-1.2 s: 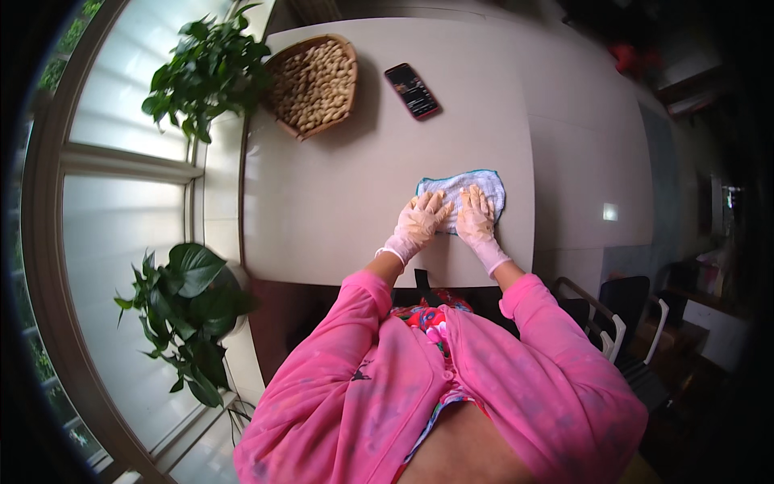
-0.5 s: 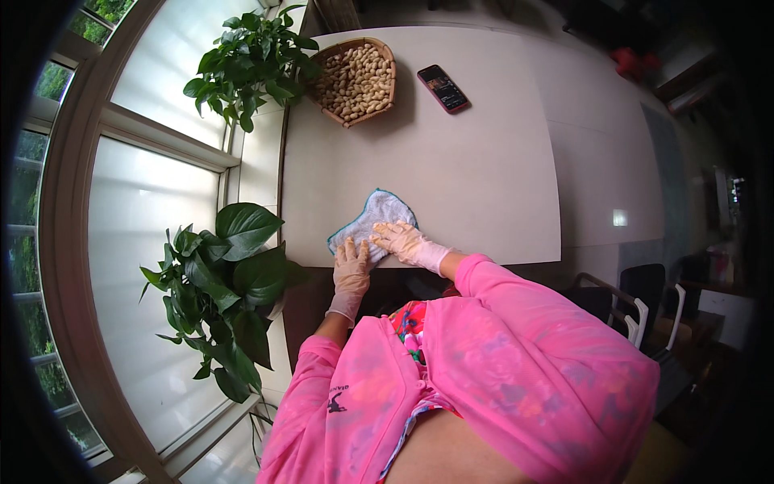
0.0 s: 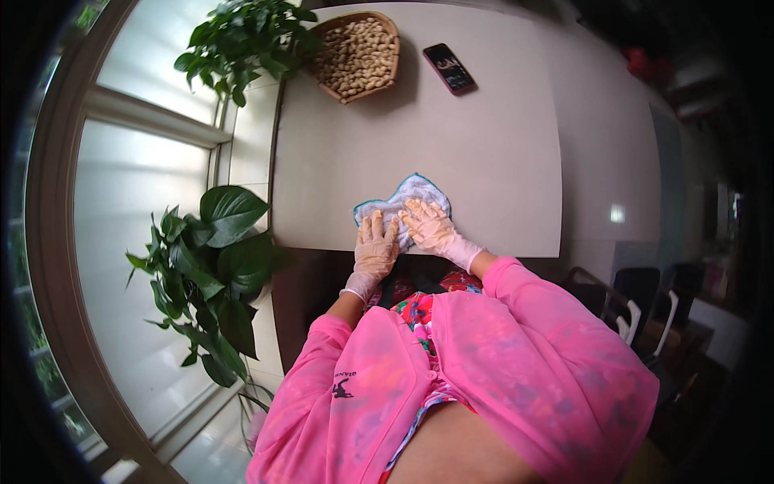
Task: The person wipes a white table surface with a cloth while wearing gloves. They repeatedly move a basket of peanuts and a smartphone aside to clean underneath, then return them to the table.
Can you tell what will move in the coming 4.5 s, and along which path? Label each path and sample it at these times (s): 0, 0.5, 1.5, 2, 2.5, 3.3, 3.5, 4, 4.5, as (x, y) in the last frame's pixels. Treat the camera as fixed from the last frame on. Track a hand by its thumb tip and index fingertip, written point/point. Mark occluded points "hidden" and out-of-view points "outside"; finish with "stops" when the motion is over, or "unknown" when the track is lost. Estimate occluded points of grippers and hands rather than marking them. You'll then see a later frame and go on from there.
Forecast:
white cloth with teal trim: (403, 212) (405, 211) (444, 138) (509, 168) (482, 205) (455, 191) (505, 197) (504, 207) (435, 187)
left hand: (394, 244)/(394, 219) (382, 237)/(387, 213) (449, 159)/(437, 132) (508, 192)/(508, 165) (466, 225)/(470, 207) (451, 210)/(444, 187) (499, 213)/(498, 190) (492, 226)/(492, 205) (397, 214)/(390, 196)
right hand: (413, 233)/(402, 214) (402, 233)/(400, 213) (460, 142)/(451, 125) (524, 177)/(517, 158) (483, 218)/(474, 197) (470, 203)/(461, 184) (517, 209)/(512, 190) (504, 217)/(497, 198) (430, 186)/(420, 165)

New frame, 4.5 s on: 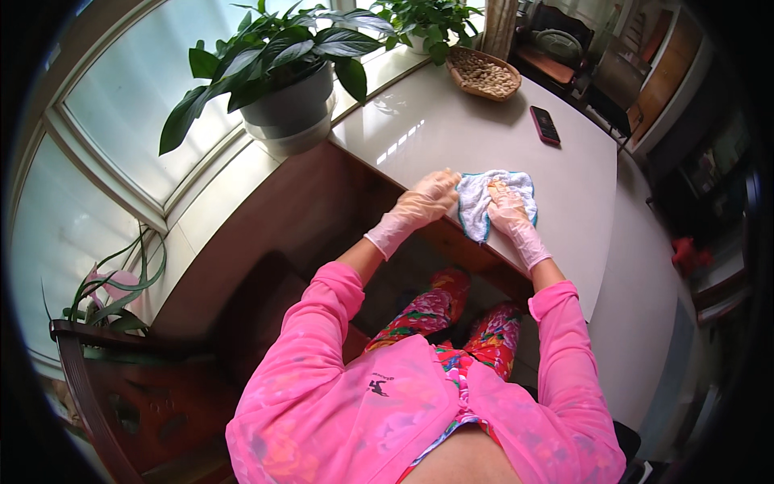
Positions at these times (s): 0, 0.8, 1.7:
white cloth with teal trim: (496, 202) (512, 229) (500, 194)
left hand: (451, 196)/(455, 178) (509, 246)/(518, 227) (440, 95)/(438, 99)
right hand: (490, 203)/(490, 185) (523, 259)/(515, 238) (482, 192)/(487, 166)

